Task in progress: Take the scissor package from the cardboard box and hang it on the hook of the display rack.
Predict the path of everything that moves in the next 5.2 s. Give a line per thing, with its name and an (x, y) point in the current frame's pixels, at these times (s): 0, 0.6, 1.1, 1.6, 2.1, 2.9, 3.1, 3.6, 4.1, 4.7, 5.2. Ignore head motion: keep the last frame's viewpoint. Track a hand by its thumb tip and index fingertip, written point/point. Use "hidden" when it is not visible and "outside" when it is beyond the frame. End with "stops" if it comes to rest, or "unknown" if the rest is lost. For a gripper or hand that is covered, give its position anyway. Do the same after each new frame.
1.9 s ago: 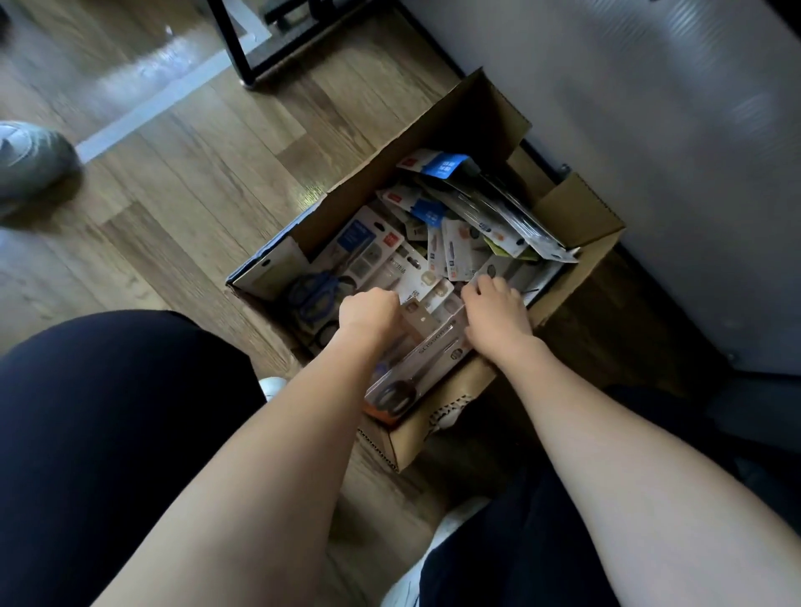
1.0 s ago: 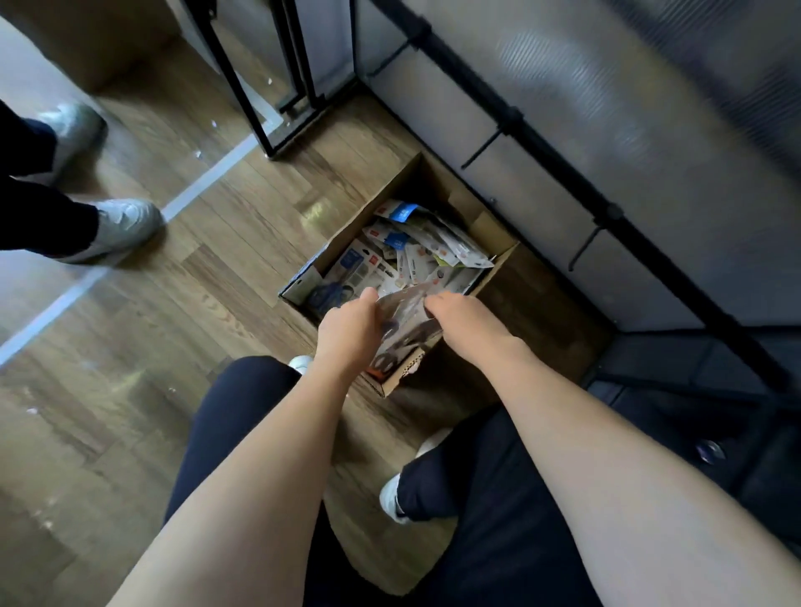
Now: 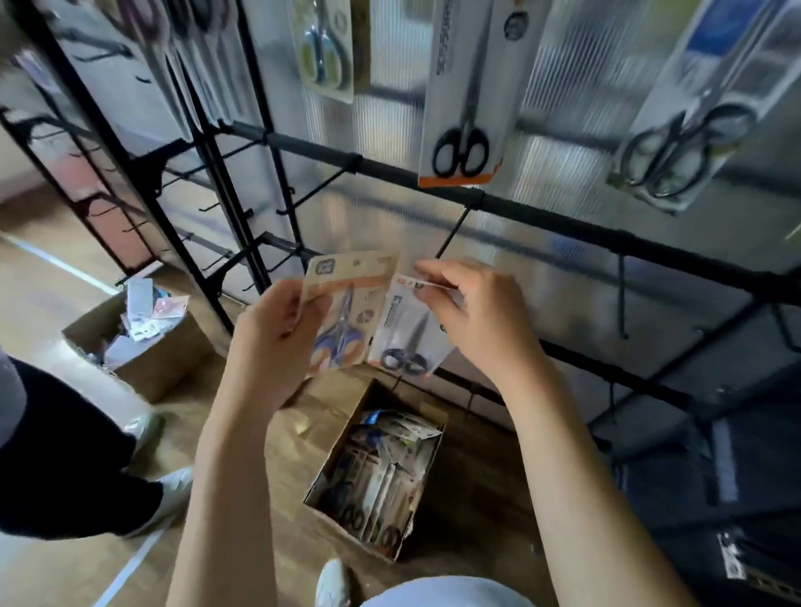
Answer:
beige pack of blue-and-orange scissors: (343, 310) (338, 176) (274, 147) (293, 135) (317, 132) (327, 130) (313, 114) (325, 106) (301, 76) (201, 4) (206, 8)
white-and-orange pack of black scissors: (416, 328) (447, 197) (412, 49) (427, 45) (442, 83) (435, 74) (445, 87) (445, 65) (462, 71) (489, 57) (497, 63)
left hand: (323, 295)/(330, 304) (308, 128)/(321, 145) (243, 105)/(247, 113) (263, 78)/(272, 99) (284, 85)/(294, 96) (297, 81)/(308, 89) (284, 64)/(294, 71) (303, 56)/(310, 60) (271, 26)/(280, 47) outside outside
right hand: (420, 287)/(417, 265) (463, 93)/(458, 56) outside outside outside outside outside outside outside (412, 90)/(462, 44) (407, 107)/(457, 63)

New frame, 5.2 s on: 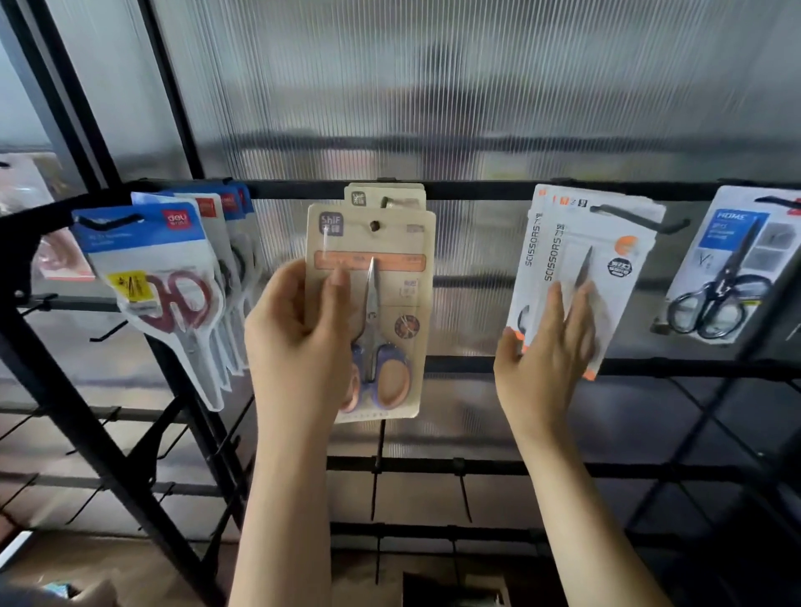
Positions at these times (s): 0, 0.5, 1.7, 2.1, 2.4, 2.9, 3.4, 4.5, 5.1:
beige pack of blue-and-orange scissors: (370, 310) (371, 319) (382, 268) stops
left hand: (337, 267)/(344, 288) (340, 266)/(345, 295) outside/(530, 577) outside outside outside outside outside outside
right hand: (514, 326)/(557, 285) (501, 345)/(538, 303) (583, 592)/(618, 555) outside outside outside outside outside outside

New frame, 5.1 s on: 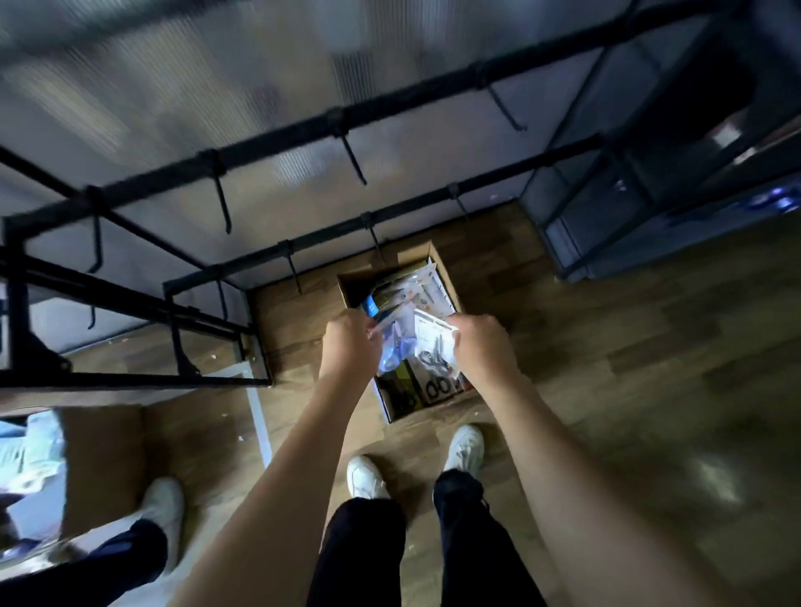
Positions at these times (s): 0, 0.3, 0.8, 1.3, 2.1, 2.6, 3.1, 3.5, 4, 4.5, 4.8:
Deli pack of blue scissors: (394, 338) (400, 298) hidden hidden hidden hidden hidden hidden outside outside outside
white pack of small black scissors: (434, 344) (460, 326) hidden hidden hidden hidden hidden outside outside (27, 213) (70, 192)
left hand: (373, 334)/(372, 340) (365, 268)/(364, 278) unknown
right hand: (461, 333)/(445, 320) (487, 279)/(458, 255) unknown

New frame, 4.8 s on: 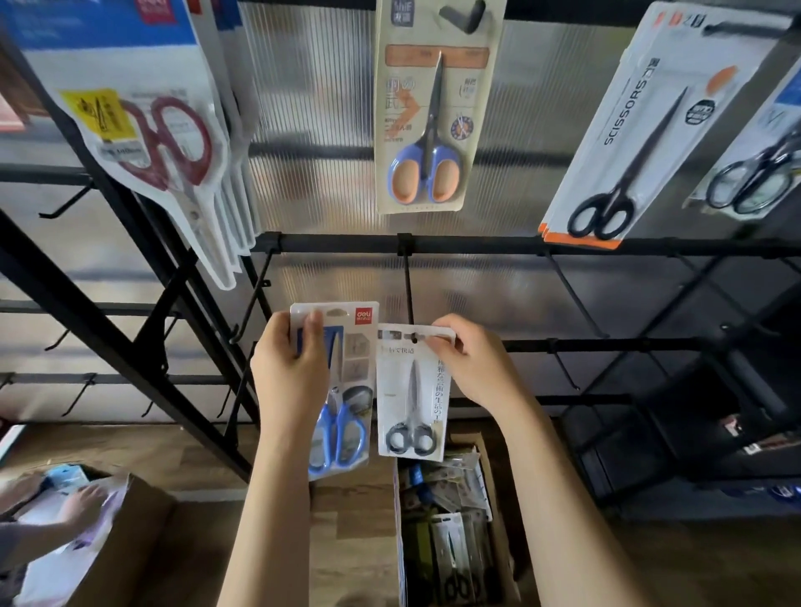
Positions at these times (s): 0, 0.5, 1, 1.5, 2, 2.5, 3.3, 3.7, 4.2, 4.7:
Deli pack of blue scissors: (335, 388) (327, 378) (316, 393) (250, 413) (244, 387) (288, 305) (280, 294) stops
white pack of small black scissors: (414, 390) (402, 323) (403, 292) stops
left hand: (313, 309)/(304, 346) (302, 304)/(297, 339) (292, 322)/(290, 356) (216, 348)/(213, 378) (220, 323)/(217, 348) (254, 279)/(259, 296) (411, 489)/(408, 489) (460, 543)/(456, 538) (435, 542)/(433, 533) (423, 553)/(420, 518)
right hand: (428, 334)/(423, 337) (418, 281)/(414, 284) (422, 257)/(428, 248) (390, 368)/(406, 346) (369, 390)/(376, 383) (397, 392)/(405, 383) (484, 508)/(489, 502) (510, 585)/(513, 574) (475, 548)/(473, 540) (459, 538)/(458, 505)

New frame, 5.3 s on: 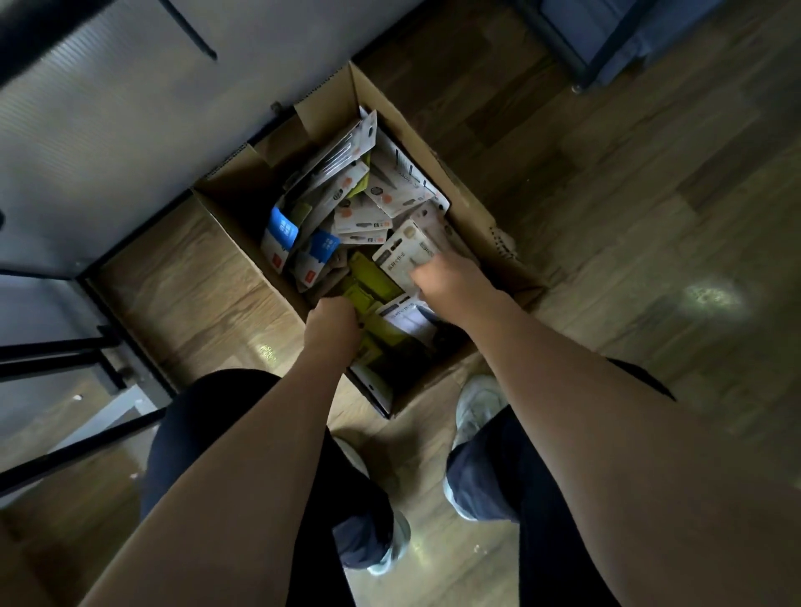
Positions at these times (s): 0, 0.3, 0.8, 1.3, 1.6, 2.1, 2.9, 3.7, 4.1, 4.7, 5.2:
right hand: (426, 283)/(422, 285) (461, 278)/(453, 279) unknown

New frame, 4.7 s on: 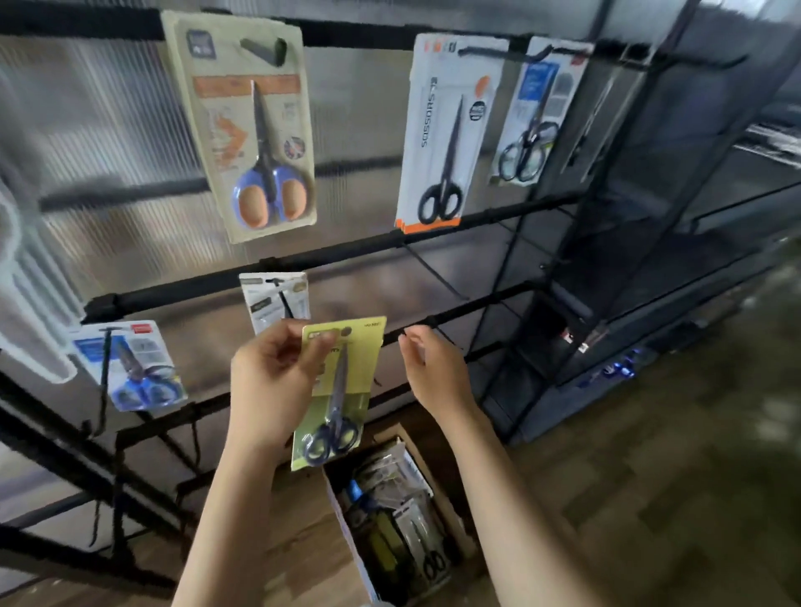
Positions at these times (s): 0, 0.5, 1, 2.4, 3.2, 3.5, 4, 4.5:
yellow-green pack of dark scissors: (338, 392) (347, 408) (321, 403) (433, 322) (401, 281) (401, 281) hidden hidden
left hand: (330, 334)/(330, 339) (342, 353)/(342, 358) (318, 343)/(319, 346) (426, 274)/(421, 275) (422, 373)/(408, 374) (451, 478)/(422, 460) (432, 544)/(410, 522) (398, 557)/(383, 547)
right hand: (404, 334)/(404, 329) (412, 364)/(418, 352) (407, 366)/(408, 355) (491, 370)/(489, 347) (494, 407)/(490, 377) (481, 471)/(473, 444) (476, 540)/(470, 513) (422, 539)/(418, 515)

